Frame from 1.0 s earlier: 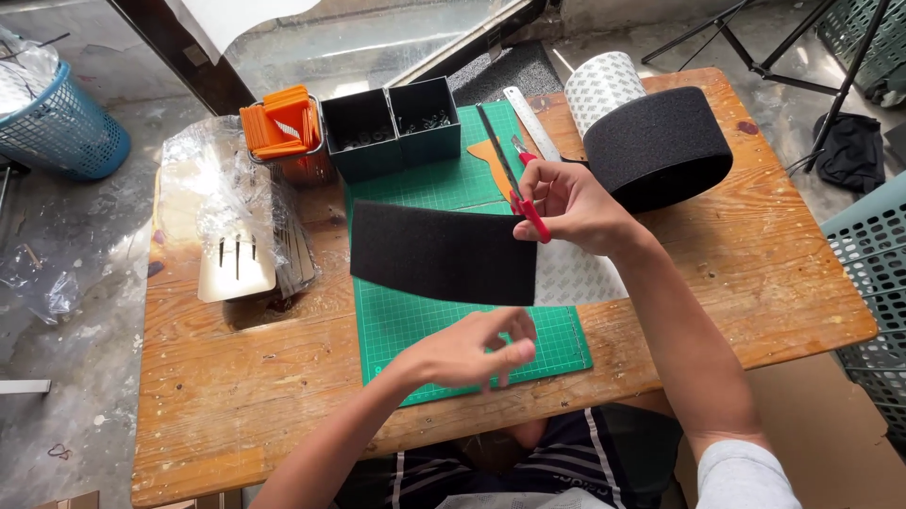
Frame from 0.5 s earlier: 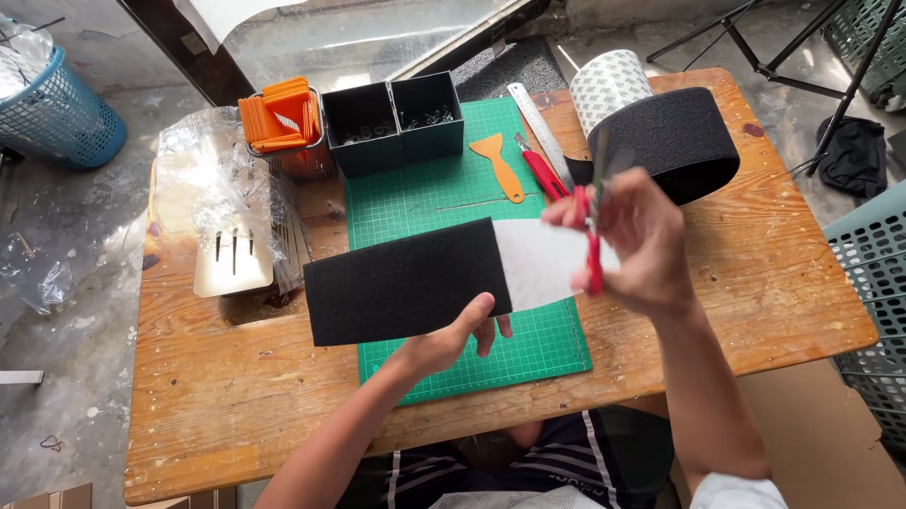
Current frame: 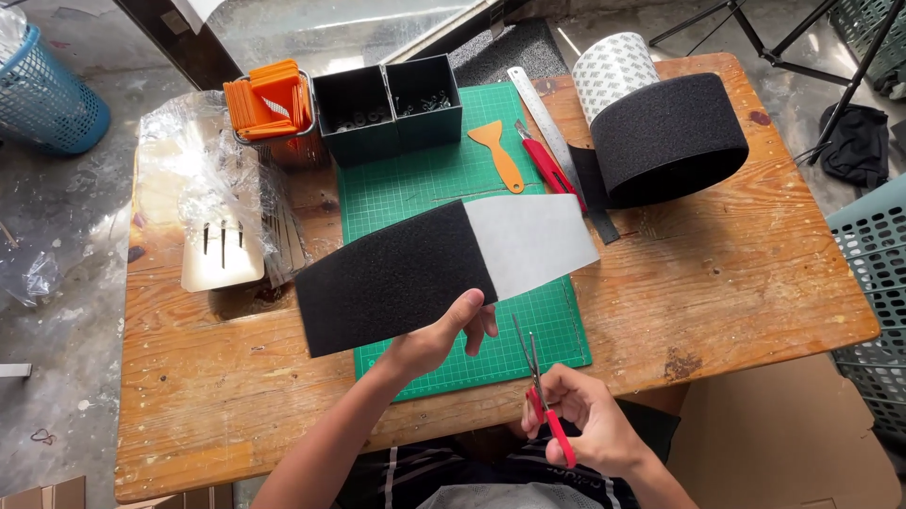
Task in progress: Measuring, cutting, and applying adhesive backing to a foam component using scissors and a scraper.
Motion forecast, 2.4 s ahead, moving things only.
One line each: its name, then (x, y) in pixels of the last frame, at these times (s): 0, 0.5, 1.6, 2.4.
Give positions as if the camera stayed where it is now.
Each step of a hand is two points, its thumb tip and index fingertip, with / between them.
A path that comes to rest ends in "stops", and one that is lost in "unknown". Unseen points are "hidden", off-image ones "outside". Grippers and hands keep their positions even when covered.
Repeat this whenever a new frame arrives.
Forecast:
black foam strip with white backing: (436, 269) (444, 313) (440, 318) (446, 326)
left hand: (477, 294)/(489, 344) (507, 340)/(502, 396) (501, 344)/(495, 391) (507, 352)/(501, 401)
right hand: (549, 454)/(545, 410) (550, 457)/(533, 399) (536, 457)/(530, 408) (538, 443)/(524, 400)

